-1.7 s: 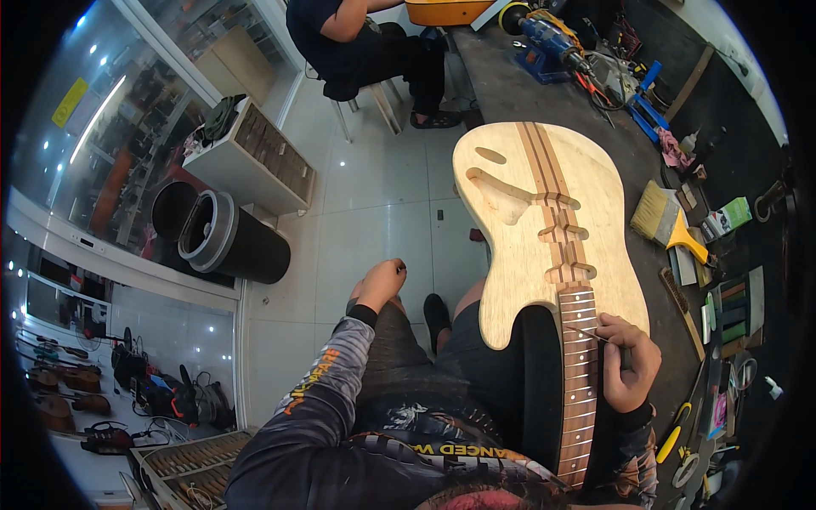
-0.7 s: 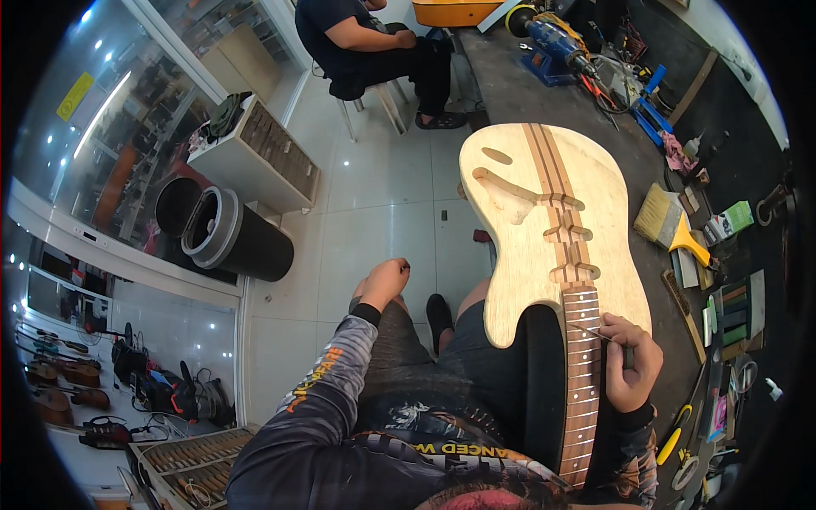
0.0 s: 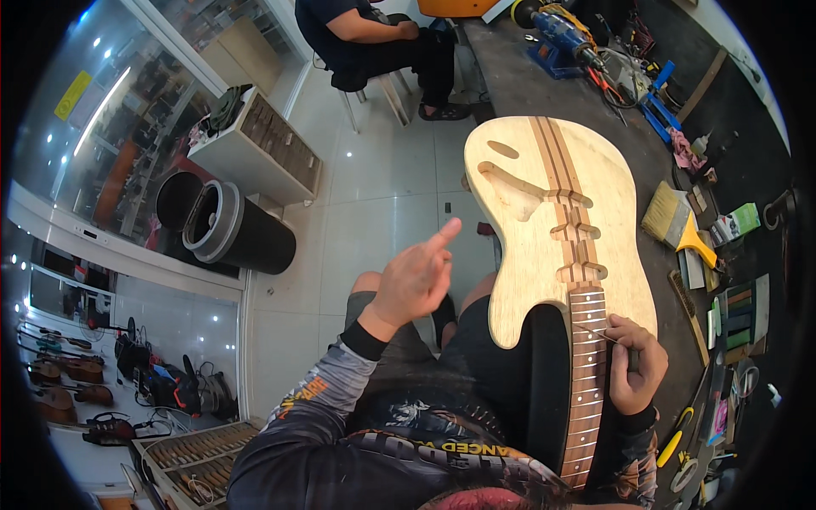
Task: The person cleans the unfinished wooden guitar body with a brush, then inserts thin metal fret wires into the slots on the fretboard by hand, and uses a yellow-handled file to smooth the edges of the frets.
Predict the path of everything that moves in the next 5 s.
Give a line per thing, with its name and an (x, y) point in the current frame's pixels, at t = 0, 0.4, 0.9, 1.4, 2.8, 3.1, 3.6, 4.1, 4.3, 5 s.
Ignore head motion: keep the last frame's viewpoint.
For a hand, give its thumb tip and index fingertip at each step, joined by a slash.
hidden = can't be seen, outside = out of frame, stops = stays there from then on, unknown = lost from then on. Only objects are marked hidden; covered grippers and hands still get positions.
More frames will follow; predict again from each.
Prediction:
left hand: (445, 257)/(446, 221) (442, 295)/(441, 292) (453, 307)/(450, 304) (451, 302)/(447, 297) (455, 306)/(450, 302) (455, 306)/(449, 303) (454, 308)/(449, 304) (454, 308)/(449, 304) (453, 308)/(449, 305) (423, 212)/(414, 214)

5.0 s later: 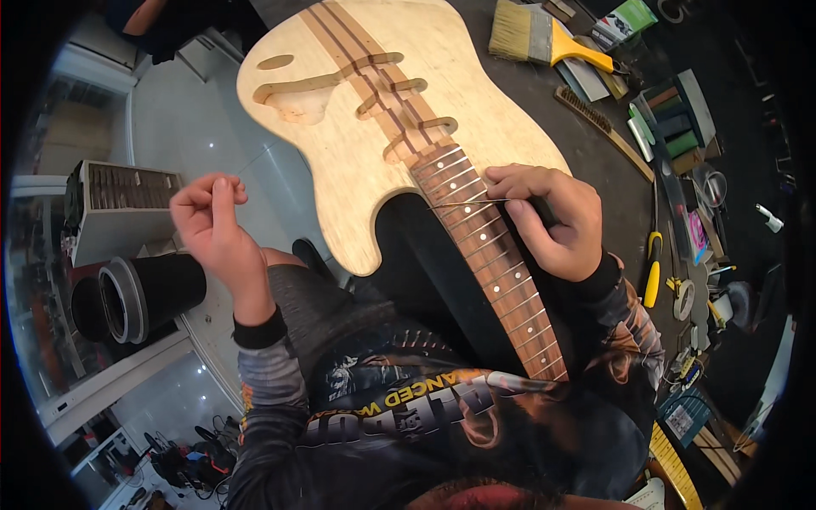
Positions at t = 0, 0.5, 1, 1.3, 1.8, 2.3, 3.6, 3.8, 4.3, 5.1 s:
small thin metal straightedge: (469, 203) (488, 210) (470, 206) (486, 214) (481, 230) (482, 232) (477, 221) (477, 234) (474, 235) (470, 229)
left hand: (228, 181)/(220, 190) (457, 226)/(467, 200) (436, 228)/(443, 205) (444, 246)/(455, 223) (447, 251)/(458, 230) (451, 251)/(457, 236) (448, 246)/(456, 228) (447, 253)/(457, 236) (447, 252)/(452, 237) (448, 245)/(450, 237)
right hand: (510, 195)/(507, 192) (508, 203)/(511, 198) (540, 184)/(530, 144) (511, 212)/(510, 184) (506, 221)/(503, 205) (504, 226)/(507, 210) (499, 217)/(502, 198) (499, 229)/(498, 209) (493, 227)/(494, 212) (490, 224)/(489, 210)

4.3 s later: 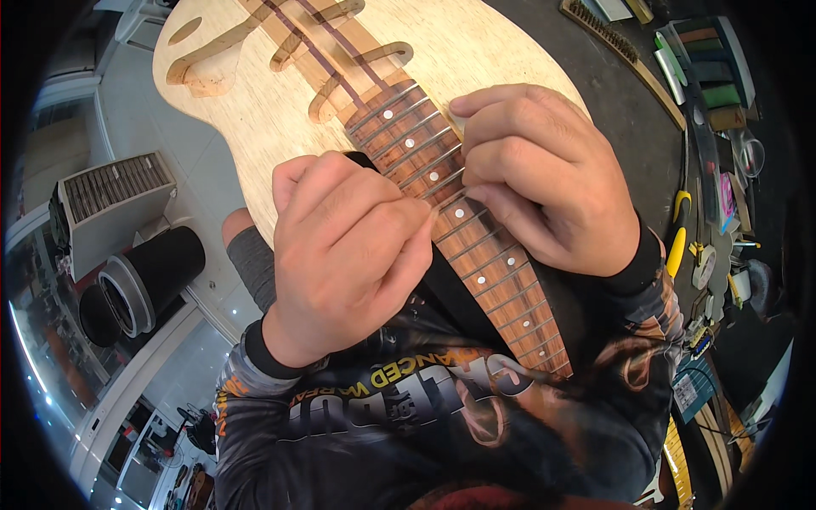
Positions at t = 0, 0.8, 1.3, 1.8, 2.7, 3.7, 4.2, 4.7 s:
small thin metal straightedge: (451, 200) (446, 192) (451, 189) (453, 211) (442, 197) (449, 185) (447, 221) (446, 218)
left hand: (418, 222)/(419, 207) (418, 214)/(415, 209) (410, 210)/(413, 203) (418, 221)/(422, 217) (408, 211)/(412, 213) (398, 213)/(397, 213) (401, 241)/(405, 229) (406, 235)/(406, 225)
right hand: (480, 185)/(478, 169) (476, 181)/(470, 167) (481, 176)/(477, 162) (482, 192)/(479, 178) (471, 185)/(470, 168) (491, 167)/(465, 146) (477, 212)/(451, 186) (472, 206)/(458, 192)

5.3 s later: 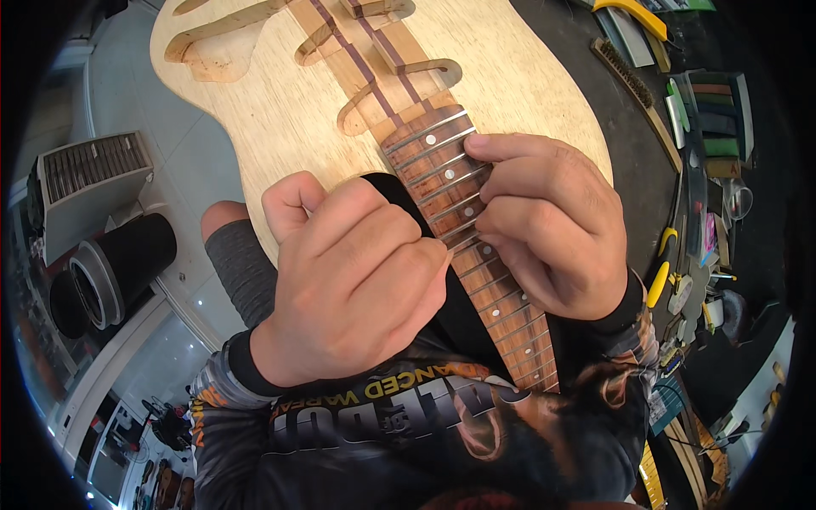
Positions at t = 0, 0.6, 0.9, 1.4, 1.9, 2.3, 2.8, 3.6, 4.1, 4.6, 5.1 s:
small thin metal straightedge: (465, 241) (468, 243) (466, 239) (459, 239) (456, 253) (448, 248) (445, 243) (451, 264) (449, 260) (455, 178) (480, 203)
left hand: (419, 256)/(429, 251) (421, 253)/(432, 254) (418, 249)/(432, 250) (412, 250)/(424, 250) (407, 261)/(421, 261) (406, 259)/(413, 260) (401, 253)/(410, 254) (409, 273)/(412, 271) (405, 263)/(413, 265) (383, 224)/(385, 230) (402, 247)/(409, 237)
right hand: (486, 226)/(488, 217) (489, 230)/(496, 212) (488, 226)/(491, 212) (485, 229)/(486, 213) (484, 241)/(483, 224) (483, 239)/(481, 224) (476, 231)/(475, 218) (486, 250)/(480, 234) (484, 236)/(480, 227) (589, 138)/(579, 114) (574, 152)/(564, 129)

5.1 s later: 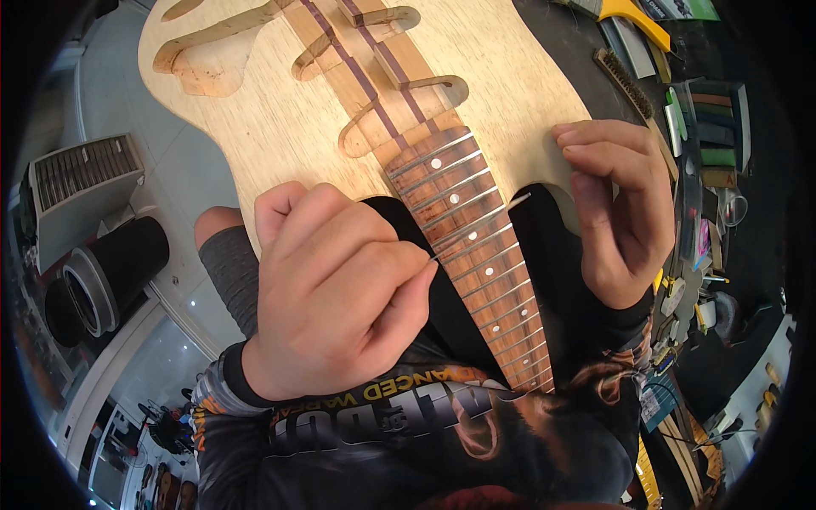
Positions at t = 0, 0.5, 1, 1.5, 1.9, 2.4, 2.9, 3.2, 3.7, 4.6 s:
small thin metal straightedge: (482, 223) (475, 265) (552, 267) (616, 255) (604, 260) stops
file with yellow and black handle: (662, 265) (662, 265) (662, 265) (662, 265) (670, 245) (687, 333) (352, 383) (306, 337) (301, 322) (313, 327)
left hand: (402, 264)/(411, 258) (413, 285)/(425, 277) (390, 339)/(380, 308) outside (358, 339)/(365, 333) (437, 390)/(460, 371) (325, 354)/(336, 303) (281, 346)/(284, 306) (278, 343)/(287, 306) (278, 353)/(307, 319)
right hand: (576, 168)/(569, 149) (496, 268)/(498, 230) (565, 265)/(581, 255) (629, 255)/(626, 254) (657, 227)/(670, 223) (679, 292)/(674, 271) (413, 366)/(401, 311) (388, 301)/(362, 287) (398, 295)/(350, 280) (417, 288)/(361, 294)

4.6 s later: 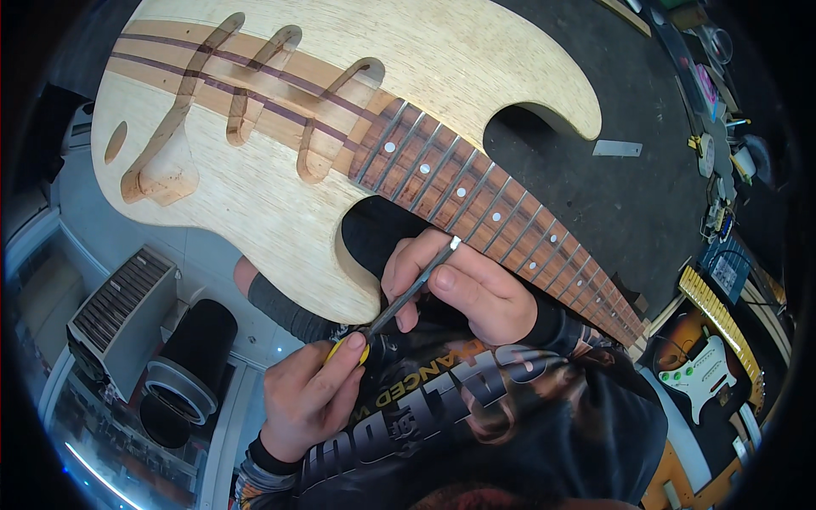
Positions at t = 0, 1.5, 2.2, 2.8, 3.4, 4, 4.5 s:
file with yellow and black handle: (369, 334) (371, 330) (371, 332) (304, 398) (574, 45) (568, 69) (565, 71)
left hand: (357, 366)/(363, 328) (358, 362)/(368, 325) (360, 366)/(366, 326) (244, 419)/(205, 327) unknown
right hand: (439, 263)/(396, 289) (440, 263)/(401, 289) (443, 269)/(393, 288) (443, 339)/(387, 336) unknown

